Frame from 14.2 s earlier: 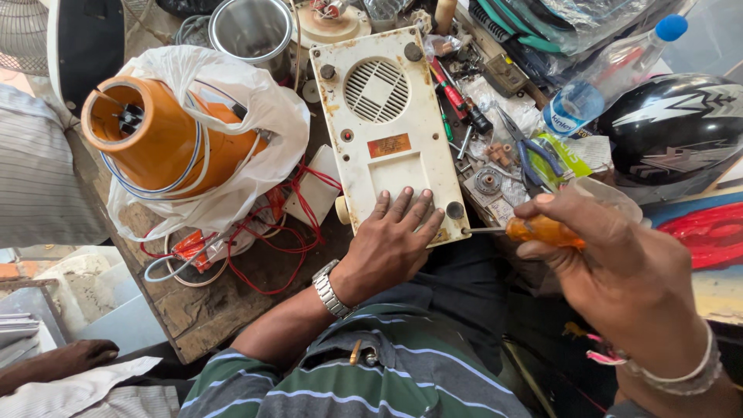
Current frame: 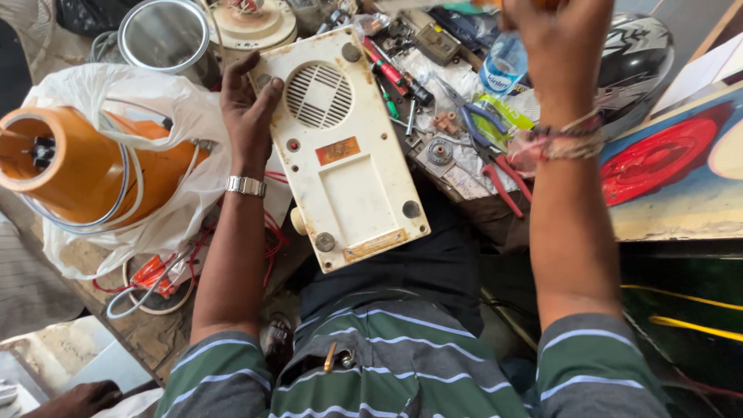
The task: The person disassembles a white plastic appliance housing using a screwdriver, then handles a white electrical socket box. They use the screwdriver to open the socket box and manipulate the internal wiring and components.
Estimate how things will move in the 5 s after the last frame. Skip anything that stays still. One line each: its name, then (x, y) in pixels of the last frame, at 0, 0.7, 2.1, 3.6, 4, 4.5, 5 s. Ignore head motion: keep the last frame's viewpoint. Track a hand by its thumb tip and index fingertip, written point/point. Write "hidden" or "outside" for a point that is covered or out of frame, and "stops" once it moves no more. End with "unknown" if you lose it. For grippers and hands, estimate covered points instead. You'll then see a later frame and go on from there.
cream plastic appliance housing: (342, 149) (338, 144) (391, 141) (339, 141) stops
orange-handled screwdriver: hidden (446, 99) (447, 119) stops
white electrical socket box: (276, 192) (276, 192) (276, 192) (276, 192) (270, 195) (275, 208) (283, 195)
white power cord: hidden hidden (355, 247) (334, 266) (344, 257) (365, 296) (338, 329)
left hand: (279, 83)/(259, 55) (256, 91)/(239, 65) (359, 115)/(336, 86) (308, 250)/(298, 239) (313, 248)/(299, 237) (334, 260)/(336, 256) (309, 233)/(269, 175)

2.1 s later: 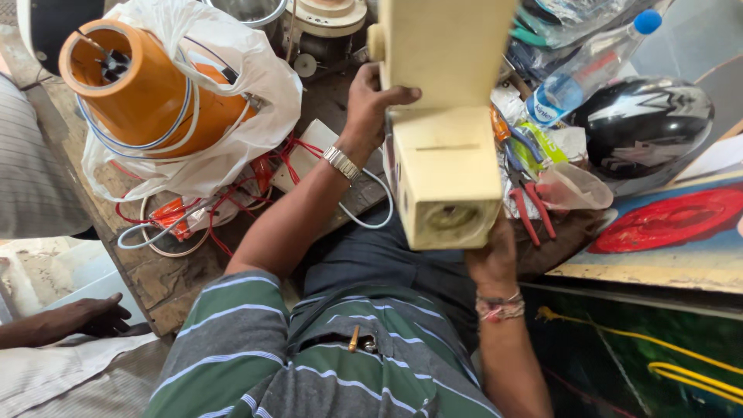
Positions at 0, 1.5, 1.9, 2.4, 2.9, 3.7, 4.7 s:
cream plastic appliance housing: (443, 122) (391, 115) stops
white electrical socket box: (304, 157) (304, 157) (303, 160) (311, 169) (320, 159) (324, 157) (374, 172)
white power cord: (381, 221) (359, 233) (374, 225) (389, 264) (360, 289) stops
left hand: (414, 95)/(396, 66) (333, 215)/(326, 203) (338, 215)/(326, 203) (356, 230)/(356, 229) (337, 201)/(314, 135) (324, 174)/(303, 137) (351, 202)/(339, 159)
right hand: (501, 237)/(488, 194) (344, 281)/(330, 254) (390, 241)/(386, 227) (393, 284)/(381, 265) (355, 253)/(355, 226) (339, 199)/(344, 169) (411, 189)/(388, 159)

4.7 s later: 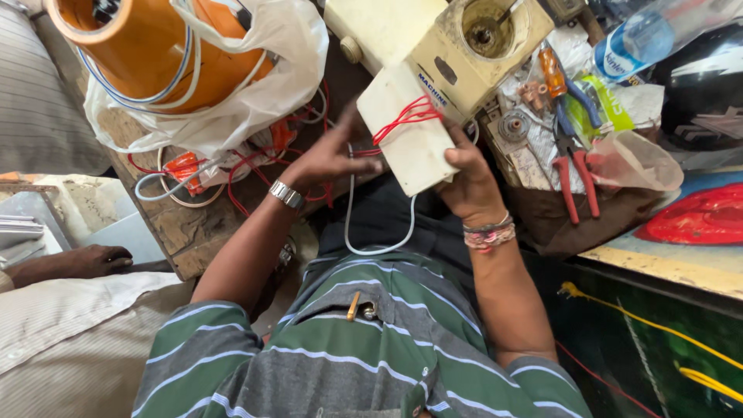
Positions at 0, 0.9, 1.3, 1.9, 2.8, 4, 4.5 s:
white electrical socket box: (406, 128) (394, 161) (435, 159) (418, 185) (356, 133) (366, 114) (367, 112)
red wire: (273, 163) (276, 150) (346, 117) (243, 108) (227, 167) (285, 161) (285, 161)
white power cord: (381, 251) (381, 251) (381, 251) (381, 251) (381, 251) (393, 232) (392, 228)
left hand: (377, 160)/(368, 109) (234, 139)/(191, 98) (402, 203)/(364, 80) (110, 23)/(131, 18) (104, 145)/(104, 130) (383, 157)/(356, 108) (385, 156)/(366, 114)
right hand: (448, 153)/(424, 114) (424, 201)/(416, 146) (463, 209)/(460, 139) (436, 241)/(441, 176) (372, 176)/(361, 127) (463, 134)/(461, 123) (550, 88)/(561, 74)

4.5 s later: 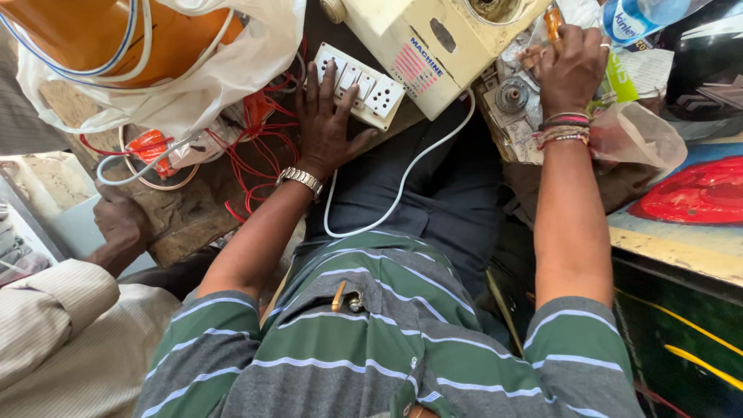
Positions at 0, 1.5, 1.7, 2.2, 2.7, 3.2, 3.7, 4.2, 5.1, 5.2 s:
cream plastic appliance housing: (435, 41) (435, 41) (435, 41) outside (451, 20) (528, 71) (575, 216) outside (408, 3) (408, 3)
orange-handled screwdriver: (554, 21) (603, 34) (576, 14) outside stops
small green screwdriver: hidden hidden hidden hidden hidden hidden outside (489, 4) (510, 22) (512, 24)
left hand: (377, 131)/(355, 86) (377, 129)/(354, 88) (376, 129)/(353, 86) (373, 130)/(351, 86) (384, 95)/(330, 44) (440, 44)/(423, 16) (506, 167)/(510, 151) outside (378, 124)/(369, 74) (380, 127)/(376, 81)
right hand: (554, 48)/(567, 31) (616, 57)/(625, 56) (599, 35)/(586, 29) (450, 53)/outside (481, 134)/(600, 89) (526, 197)/(693, 176) (547, 295)/(717, 338) (459, 50)/outside (505, 0)/outside (519, 26)/(522, 27)

